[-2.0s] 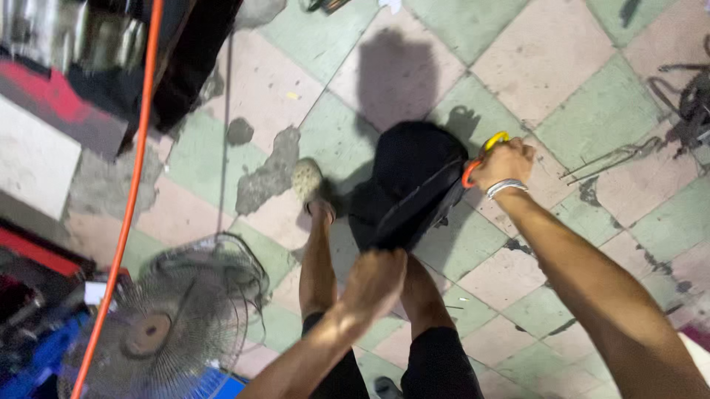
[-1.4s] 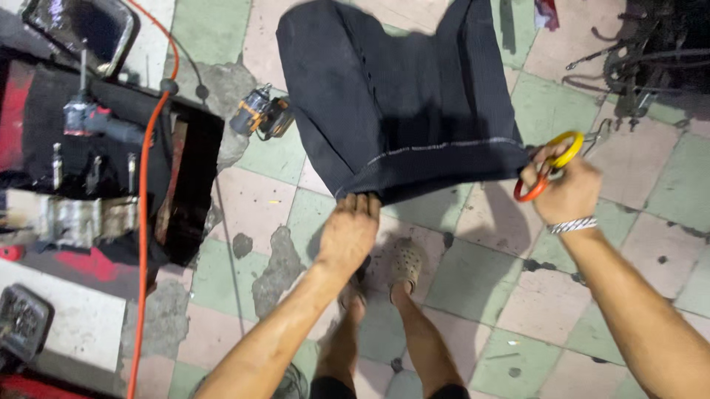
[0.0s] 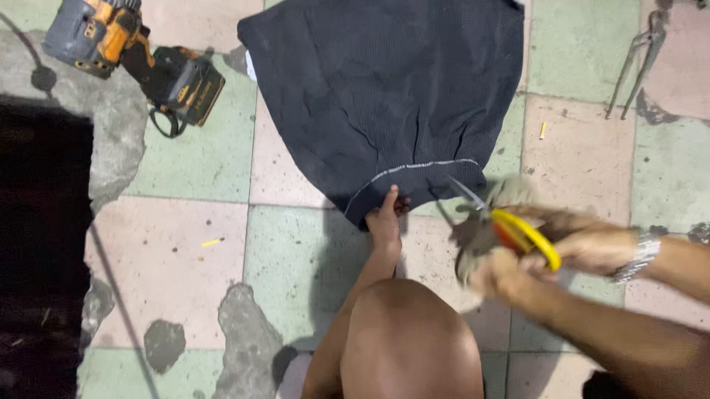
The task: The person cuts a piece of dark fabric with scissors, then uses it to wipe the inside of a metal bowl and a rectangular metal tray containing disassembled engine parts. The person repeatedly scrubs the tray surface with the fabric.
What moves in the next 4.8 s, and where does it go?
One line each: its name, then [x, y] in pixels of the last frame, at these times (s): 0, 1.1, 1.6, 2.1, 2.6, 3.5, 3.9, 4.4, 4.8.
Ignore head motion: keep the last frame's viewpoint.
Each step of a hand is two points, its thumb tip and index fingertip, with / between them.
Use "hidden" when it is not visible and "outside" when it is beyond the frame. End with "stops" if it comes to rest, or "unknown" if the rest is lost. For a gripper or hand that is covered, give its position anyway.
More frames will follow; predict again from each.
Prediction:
scissors with yellow and orange handles: [505, 225] [410, 241] [409, 238] [411, 225] [397, 208] [376, 165] [366, 155] [367, 155] [345, 133]
large dark fabric garment: [386, 100] [387, 98] [388, 93] [394, 84] [393, 81] [390, 82] [391, 86] [393, 76] [392, 79]
left hand: [394, 186]/[399, 196] [386, 190]/[391, 207] [384, 192]/[386, 205] [385, 196]/[384, 207] [363, 197]/[360, 200] [345, 218]/[344, 225] [318, 216]/[312, 218] [335, 123]/[332, 125] [316, 139]/[316, 135]
right hand: [530, 256]/[505, 228] [396, 228]/[397, 241] [401, 221]/[397, 233] [407, 202]/[398, 226] [392, 187]/[387, 218] [376, 140]/[375, 167] [348, 136]/[358, 165] [358, 127]/[355, 163] [339, 94]/[341, 137]

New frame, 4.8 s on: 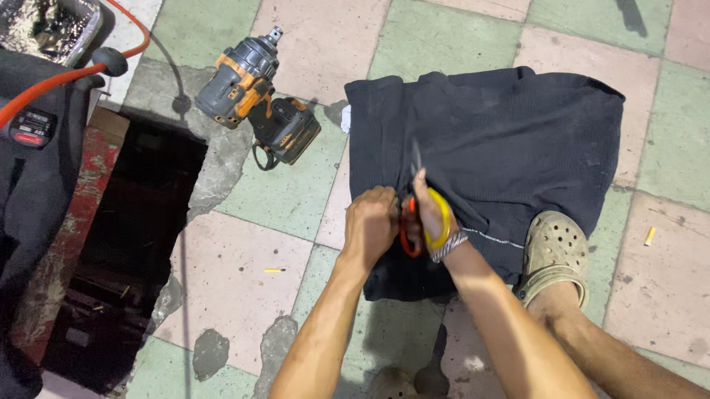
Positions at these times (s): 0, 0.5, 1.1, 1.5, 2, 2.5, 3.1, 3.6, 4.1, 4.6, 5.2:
scissors with yellow and orange handles: [422, 205] [427, 167] [431, 163] [442, 186] [399, 182] [382, 169] [371, 144] [363, 133] [408, 159] [608, 250] [590, 293]
large dark fabric garment: [483, 166] [479, 161] [481, 162] [487, 166] [478, 164] [468, 162] [464, 159] [455, 159] [454, 174] [520, 219] [544, 226]
left hand: [392, 207]/[393, 204] [397, 219]/[398, 214] [388, 229]/[380, 221] [416, 156]/[409, 124] [359, 137]/[355, 114] [347, 146]/[342, 123] [321, 153]/[319, 130] [320, 166]/[317, 141] [287, 162]/[288, 161] [338, 190]/[339, 187] [439, 311]/[437, 314]
right hand: [424, 168]/[416, 208] [426, 137]/[405, 162] [422, 132]/[419, 167] [439, 159]/[425, 188] [397, 152]/[382, 185] [383, 133]/[367, 171] [364, 106]/[358, 150] [354, 96]/[359, 134] [386, 163]/[418, 156] [596, 255]/[634, 261] [571, 284]/[582, 303]

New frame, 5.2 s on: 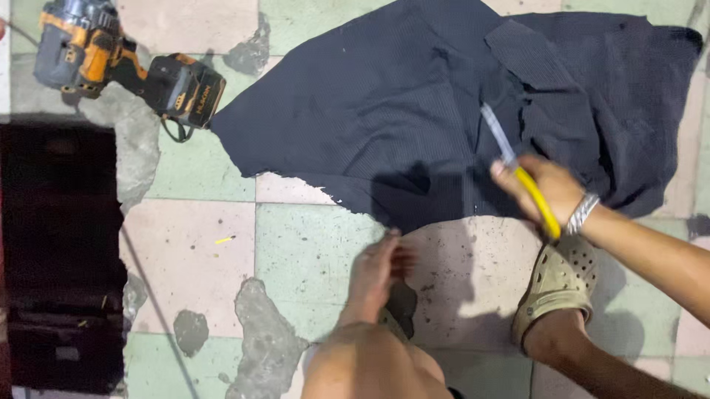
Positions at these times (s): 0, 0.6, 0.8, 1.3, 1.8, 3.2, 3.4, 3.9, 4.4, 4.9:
scissors with yellow and orange handles: [518, 175] [471, 290] [465, 298] [451, 274] [438, 248] [387, 164] [398, 170] [384, 173] [367, 149] [376, 93]
large dark fabric garment: [466, 122] [463, 119] [451, 123] [458, 125] [454, 116] [437, 102] [436, 92] [452, 108] [437, 103] [430, 85]
left hand: [389, 235]/[391, 238] [444, 215]/[436, 221] [424, 215]/[412, 214] [415, 220]/[412, 221] [391, 226]/[386, 219] [320, 256]/[308, 261] [342, 187]/[319, 168] [348, 163]/[350, 150] [346, 180]/[336, 160] [340, 195]/[342, 178]
right hand: [497, 171]/[516, 187] [462, 270]/[453, 295] [456, 282]/[448, 300] [438, 256]/[436, 273] [428, 229]/[428, 252] [376, 139]/[377, 176] [388, 145]/[379, 165] [371, 146]/[379, 181] [354, 99]/[342, 134] [365, 49]/[369, 95]

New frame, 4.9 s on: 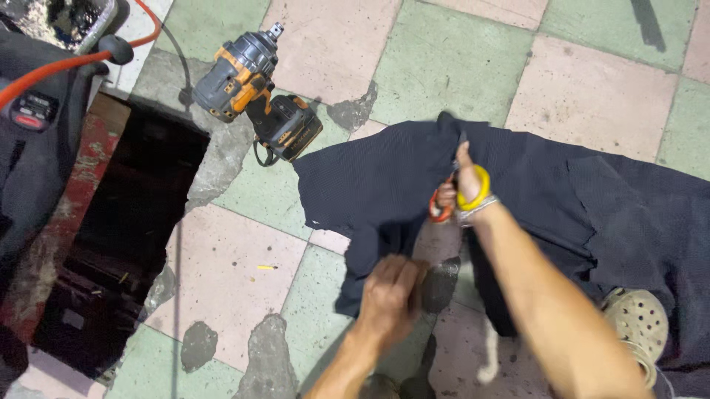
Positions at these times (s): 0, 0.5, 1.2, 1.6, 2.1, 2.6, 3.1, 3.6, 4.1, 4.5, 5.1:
scissors with yellow and orange handles: [460, 183] [472, 203] [459, 205] [469, 221] [404, 230] [391, 224] [392, 215] [409, 225] [476, 158] [473, 242] [426, 349]
large dark fabric garment: [538, 211] [552, 216] [544, 213] [562, 216] [530, 238] [529, 238] [527, 240] [564, 259] stops
dark fabric piece: hidden hidden hidden hidden hidden hidden hidden [363, 239] [261, 202] [331, 244] [323, 243]
left hand: [409, 276]/[418, 262] [454, 160]/[449, 150] [437, 147]/[427, 124] [437, 177]/[431, 163] [371, 185]/[366, 183] [372, 186]/[367, 187] [365, 206]/[357, 195] [371, 181]/[367, 169] [137, 170]/[140, 166] [292, 325]/[293, 312] [355, 296]/[368, 302]
right hand: [464, 142]/[453, 182] [478, 170]/[459, 205] [456, 172]/[453, 210] [464, 197]/[461, 228] [398, 212]/[387, 236] [382, 204]/[376, 229] [379, 197]/[380, 225] [374, 240]/[386, 220] [457, 179]/[464, 151] [472, 258]/[473, 231] [407, 345]/[408, 360]

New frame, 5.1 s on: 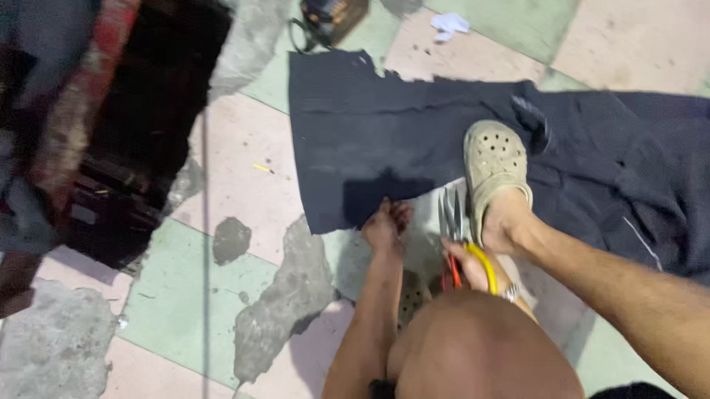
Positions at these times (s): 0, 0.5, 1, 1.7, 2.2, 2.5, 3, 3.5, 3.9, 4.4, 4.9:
scissors with yellow and orange handles: [460, 244] [428, 258] [415, 241] [409, 209] [403, 196] [411, 180] [406, 169] [410, 162] [404, 150] [397, 128] [400, 117]
dark fabric piece: [355, 144] [346, 140] [346, 134] [347, 143] [342, 146] [341, 142] [342, 152] [342, 159] [345, 167] [347, 173] [357, 191]
left hand: [385, 199]/[396, 206] [400, 190]/[382, 207] [396, 193]/[381, 217] [390, 204]/[381, 222] [387, 202]/[387, 225] [390, 204]/[391, 227] [387, 210]/[386, 227] [381, 221]/[379, 240] [385, 230]/[381, 247] [383, 242]/[382, 258] [384, 269]/[366, 265]
right hand: [443, 239]/[440, 254] [421, 237]/[416, 258] [405, 216]/[404, 248] [398, 186]/[388, 214] [389, 162]/[389, 199] [402, 155]/[388, 190] [394, 137]/[380, 168] [403, 129]/[387, 169] [394, 114]/[378, 149] [385, 87]/[384, 131] [388, 72]/[392, 111]

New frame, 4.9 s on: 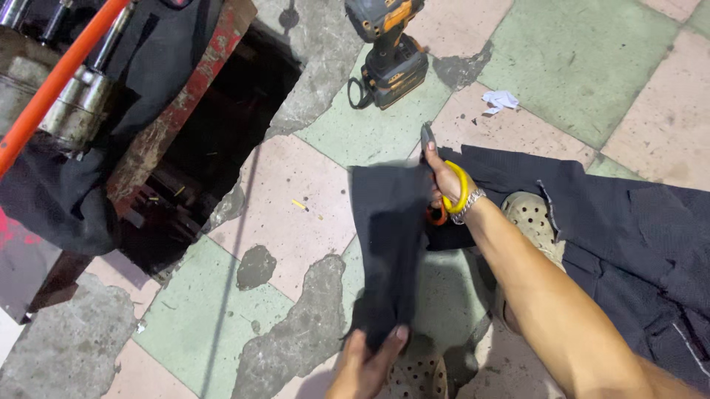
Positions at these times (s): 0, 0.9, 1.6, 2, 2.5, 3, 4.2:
scissors with yellow and orange handles: [442, 180] [590, 135] hidden hidden hidden hidden hidden
dark fabric piece: [388, 244] [401, 188] hidden hidden hidden hidden outside
dark fabric piece: [499, 177] [499, 177] hidden hidden hidden hidden outside
left hand: [403, 330]/[385, 321] [464, 208]/[462, 201] unknown
right hand: [436, 138]/[434, 173] [562, 152]/[603, 123] unknown

